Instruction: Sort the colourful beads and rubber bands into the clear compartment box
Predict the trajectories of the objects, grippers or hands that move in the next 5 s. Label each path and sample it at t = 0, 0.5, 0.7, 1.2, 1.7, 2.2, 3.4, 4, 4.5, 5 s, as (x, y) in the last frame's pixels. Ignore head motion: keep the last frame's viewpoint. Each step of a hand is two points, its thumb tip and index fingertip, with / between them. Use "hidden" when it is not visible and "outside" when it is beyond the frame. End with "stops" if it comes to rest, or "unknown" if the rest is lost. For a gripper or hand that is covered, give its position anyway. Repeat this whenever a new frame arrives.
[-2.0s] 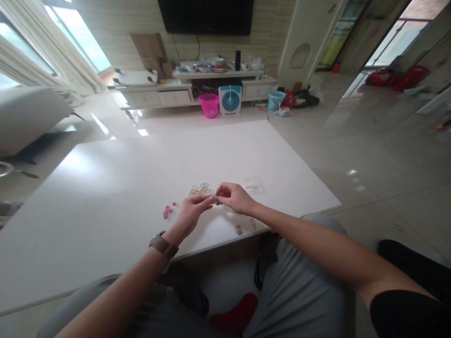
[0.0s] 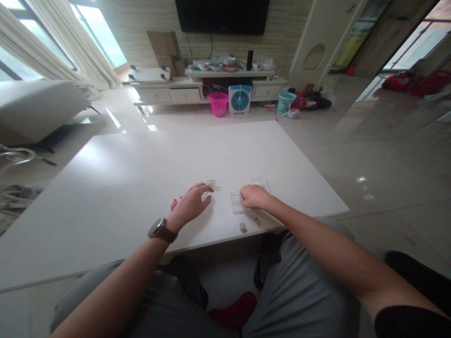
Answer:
clear compartment box: (240, 203) (240, 203) (240, 203) (240, 203) (240, 203) (240, 203) (240, 203) (225, 212) (222, 210) (221, 213)
clear plastic lid: (259, 184) (259, 184) (259, 184) (259, 184) (259, 184) (259, 184) (259, 184) (255, 194) (250, 195) (231, 192)
left hand: (211, 196)/(216, 193) (216, 199)/(219, 196) (227, 203)/(227, 201) (208, 186)/(206, 187) (207, 196)/(212, 192) (208, 201)/(213, 197) (217, 214)/(222, 196) (220, 222)/(218, 214) (220, 221)/(217, 216) (230, 204)/(228, 200)
right hand: (248, 201)/(244, 200) (240, 200)/(240, 201) (230, 202)/(232, 201) (230, 197)/(230, 193) (249, 193)/(246, 192) (249, 198)/(243, 194) (249, 201)/(242, 196) (255, 194)/(248, 188) (254, 204)/(245, 191) (231, 204)/(223, 185)

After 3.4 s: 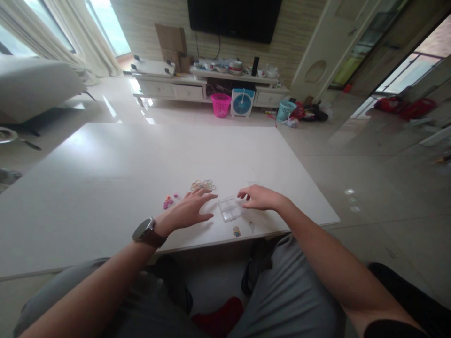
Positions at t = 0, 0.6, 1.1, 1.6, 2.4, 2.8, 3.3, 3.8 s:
clear compartment box: (230, 209) (221, 214) stops
clear plastic lid: (254, 189) (252, 198) (247, 198) (231, 194) (226, 196) stops
left hand: (212, 215)/(219, 198) (215, 224)/(214, 216) (216, 222)/(212, 218) (228, 206)/(226, 202) (222, 200)/(220, 204) stops
right hand: (246, 205)/(239, 199) (253, 198)/(246, 191) (251, 208)/(242, 195) (229, 206)/(222, 186) (231, 191)/(227, 189) stops

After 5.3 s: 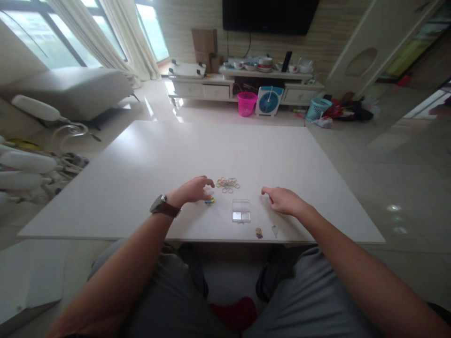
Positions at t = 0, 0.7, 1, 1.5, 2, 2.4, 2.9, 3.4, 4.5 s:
left hand: (209, 196)/(214, 189) (195, 196)/(204, 189) (195, 195)/(204, 193) (195, 197)/(201, 194) (195, 198)/(203, 193) (196, 195)/(203, 194) (195, 196)/(201, 196) (195, 195)/(202, 194) (193, 192)/(200, 188)
right hand: (275, 202)/(263, 196) (275, 210)/(262, 202) (274, 210)/(262, 202) (271, 211)/(261, 203) stops

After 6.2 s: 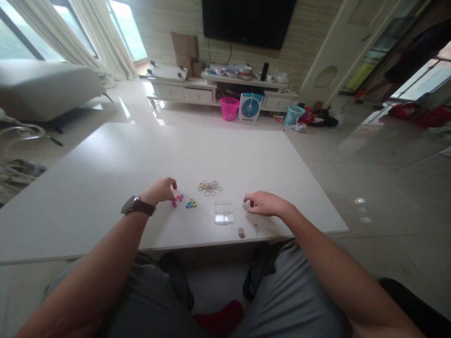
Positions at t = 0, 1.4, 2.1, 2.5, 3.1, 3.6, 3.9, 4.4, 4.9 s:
small pink-red bead: (174, 200) (173, 200) (201, 205) (218, 209) (217, 210) stops

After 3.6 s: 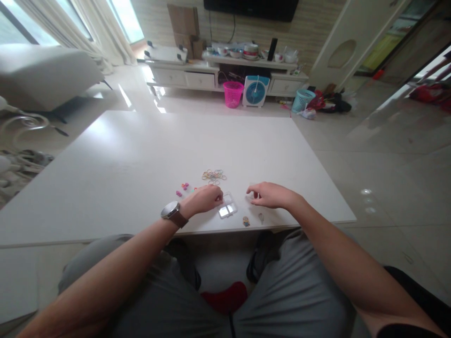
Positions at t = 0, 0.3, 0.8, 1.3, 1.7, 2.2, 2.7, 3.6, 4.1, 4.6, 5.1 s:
small pink bead: (184, 186) (184, 186) (184, 186) (184, 186) (184, 186) (184, 186) (184, 186) (183, 185) (182, 185) (181, 179) (221, 195)
left hand: (222, 201)/(219, 204) (220, 200)/(218, 203) (218, 197)/(219, 200) (215, 201)/(219, 200) (213, 203)/(216, 204) (218, 207)/(222, 205) (219, 204)/(223, 203) (194, 186)/(197, 186) (182, 186)/(185, 185) (181, 183)/(182, 183) (221, 200)/(221, 200)
right hand: (253, 202)/(247, 195) (252, 202)/(247, 196) (253, 202)/(247, 196) (251, 202)/(244, 196) (245, 211)/(236, 207) (245, 208)/(236, 200) stops

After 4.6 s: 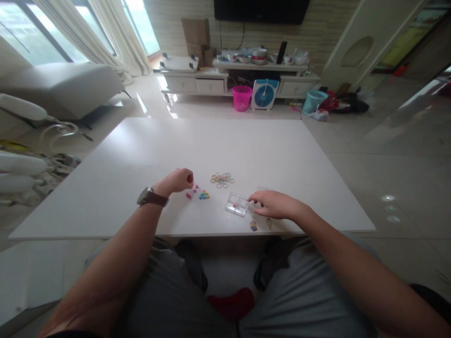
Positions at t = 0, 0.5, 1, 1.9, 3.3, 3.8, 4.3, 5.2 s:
small pink bead: (190, 181) (229, 198) (233, 204) hidden hidden hidden hidden hidden
left hand: (191, 186)/(191, 186) (229, 204)/(229, 203) (231, 204)/(231, 206) (235, 208)/(231, 211) (233, 206)/(233, 208) (232, 206)/(231, 210) (230, 207)/(231, 209) (230, 212)/(237, 209)
right hand: (256, 211)/(248, 204) (255, 212)/(247, 205) (246, 210)/(241, 206) (207, 255)/(195, 214) (228, 213)/(218, 188) (236, 206)/(224, 190) (237, 214)/(219, 202) (228, 222)/(207, 209)

